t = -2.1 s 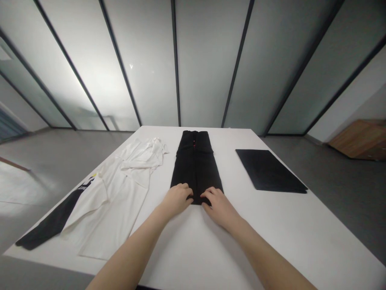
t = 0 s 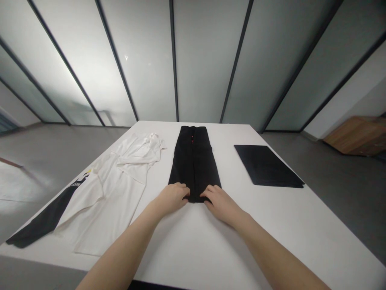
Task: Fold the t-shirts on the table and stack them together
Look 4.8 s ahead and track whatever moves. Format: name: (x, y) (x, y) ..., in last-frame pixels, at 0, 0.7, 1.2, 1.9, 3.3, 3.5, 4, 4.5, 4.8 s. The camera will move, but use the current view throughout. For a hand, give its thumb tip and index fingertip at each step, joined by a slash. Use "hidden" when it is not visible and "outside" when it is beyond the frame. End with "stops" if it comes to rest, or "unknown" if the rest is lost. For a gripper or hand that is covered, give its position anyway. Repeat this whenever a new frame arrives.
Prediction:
black t-shirt with pink marks: (194, 162) (194, 161) (194, 169) (194, 171) (197, 205) (197, 205) (198, 209) (198, 215) (198, 215)
left hand: (185, 199)/(187, 198) (180, 193)/(186, 192) (173, 209)/(184, 211) (185, 216)/(186, 218) (178, 172)/(179, 173) (180, 180)/(180, 178) (179, 178)/(178, 176) (177, 184)/(175, 183) (178, 178)/(176, 170)
right hand: (207, 200)/(200, 199) (207, 198)/(198, 192) (216, 213)/(205, 213) (210, 216)/(199, 215) (217, 182)/(213, 179) (216, 185)/(213, 180) (217, 184)/(215, 178) (220, 189)/(216, 184) (217, 182)/(217, 173)

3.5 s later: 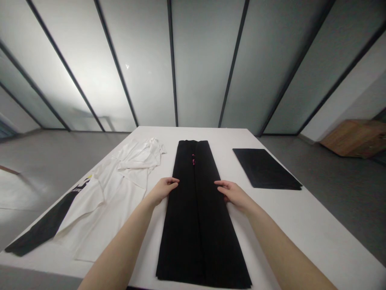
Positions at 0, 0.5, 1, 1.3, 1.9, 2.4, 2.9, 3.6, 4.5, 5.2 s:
black t-shirt with pink marks: (198, 209) (198, 213) (198, 219) (198, 219) (199, 224) (199, 229) (198, 227) (198, 226) (198, 196) (199, 198)
left hand: (181, 184)/(180, 182) (179, 182)/(178, 180) (177, 188)/(175, 187) (178, 182)/(176, 174) (178, 184)/(178, 182) (177, 192)/(176, 192) (178, 181)/(174, 184) (177, 175)/(183, 177) (184, 160)/(178, 162) (182, 198)/(172, 186)
right hand: (216, 188)/(213, 184) (217, 187)/(215, 182) (219, 192)/(216, 187) (217, 185)/(217, 177) (218, 190)/(214, 184) (217, 200)/(212, 197) (214, 193)/(220, 192) (216, 177)/(207, 179) (212, 163)/(214, 158) (218, 201)/(222, 188)

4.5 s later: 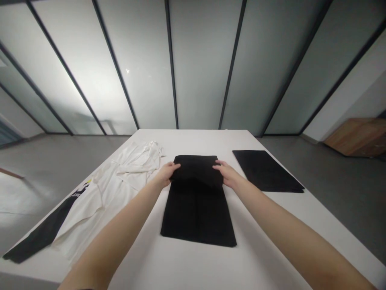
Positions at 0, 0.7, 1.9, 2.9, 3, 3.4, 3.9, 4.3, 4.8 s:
black t-shirt with pink marks: (197, 200) (198, 202) (194, 170) (195, 173) (194, 177) (194, 184) (198, 216) (198, 216) (199, 233)
left hand: (183, 163)/(177, 165) (180, 202)/(170, 189) (175, 177)/(169, 172) (171, 183)/(174, 178) (172, 189)/(174, 186) (173, 182)/(168, 175) (174, 211)/(177, 203) (176, 185)/(172, 178) (176, 185)/(172, 187)
right hand: (211, 165)/(214, 160) (218, 206)/(222, 191) (213, 183)/(212, 177) (218, 186)/(213, 181) (217, 189)/(213, 188) (215, 185)/(215, 175) (224, 212)/(212, 202) (216, 191)/(213, 182) (215, 185)/(219, 179)

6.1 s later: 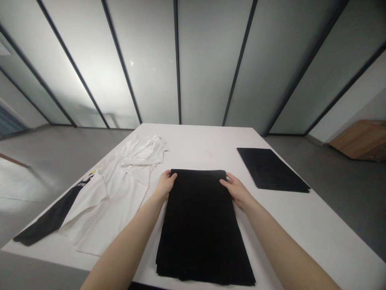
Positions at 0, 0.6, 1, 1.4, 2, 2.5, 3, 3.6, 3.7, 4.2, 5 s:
black t-shirt with pink marks: (201, 225) (203, 218) (203, 220) (198, 205) (197, 185) (202, 178) (202, 188) (208, 234) (208, 233) (202, 189) (207, 183)
left hand: (180, 174)/(177, 174) (183, 178)/(176, 164) (185, 184)/(187, 178) (180, 179)/(182, 178) (183, 188)/(185, 185) (194, 189)/(193, 179) (199, 217)/(206, 218) (188, 190)/(184, 191) (189, 196)/(184, 192) (169, 172)/(162, 165) (175, 174)/(174, 170)
right hand: (218, 180)/(217, 174) (219, 179)/(229, 167) (224, 183)/(221, 176) (223, 189)/(216, 181) (224, 187)/(220, 175) (227, 176)/(224, 173) (218, 183)/(216, 180) (232, 205)/(222, 201) (232, 203)/(223, 200) (226, 175)/(221, 178) (222, 161)/(217, 164)

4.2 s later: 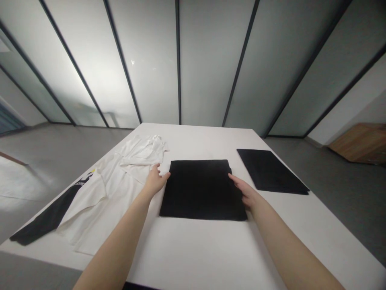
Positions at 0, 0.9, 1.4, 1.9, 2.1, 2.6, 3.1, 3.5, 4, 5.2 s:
black t-shirt with pink marks: (201, 190) (206, 183) (267, 134) (269, 168) stops
plain white t-shirt: (116, 189) (116, 189) (116, 189) (116, 189) (116, 189) (116, 189) (115, 189) (141, 178) (149, 179) (207, 201)
left hand: (169, 172)/(161, 165) (175, 174)/(173, 170) (175, 173)/(174, 174) (175, 175)/(176, 178) (176, 175)/(178, 177) (142, 168)/(137, 165) (143, 164)/(138, 159) (190, 193)/(197, 180) (170, 182)/(164, 176) (159, 172)/(155, 166)
right hand: (226, 176)/(221, 179) (222, 162)/(217, 165) (280, 135)/(274, 129) (284, 181)/(290, 178) (287, 180)/(304, 175) (234, 186)/(232, 184) (235, 185)/(232, 184) (233, 186)/(230, 184) (214, 183)/(216, 189) (216, 178)/(217, 175)

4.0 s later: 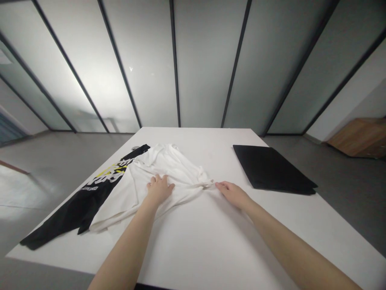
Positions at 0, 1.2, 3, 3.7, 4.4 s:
plain white t-shirt: (151, 181) (209, 200) (201, 224) (208, 221) (208, 212)
white garment with strings: hidden (129, 193) (131, 186) stops
left hand: (172, 184)/(166, 178) (160, 175)/(156, 169) (160, 165)/(159, 165) (188, 185)/(182, 172) (170, 175)/(170, 175)
right hand: (215, 183)/(217, 189) (216, 177)/(218, 175) (200, 209)/(195, 208) (221, 175)/(224, 167) (236, 167)/(237, 165)

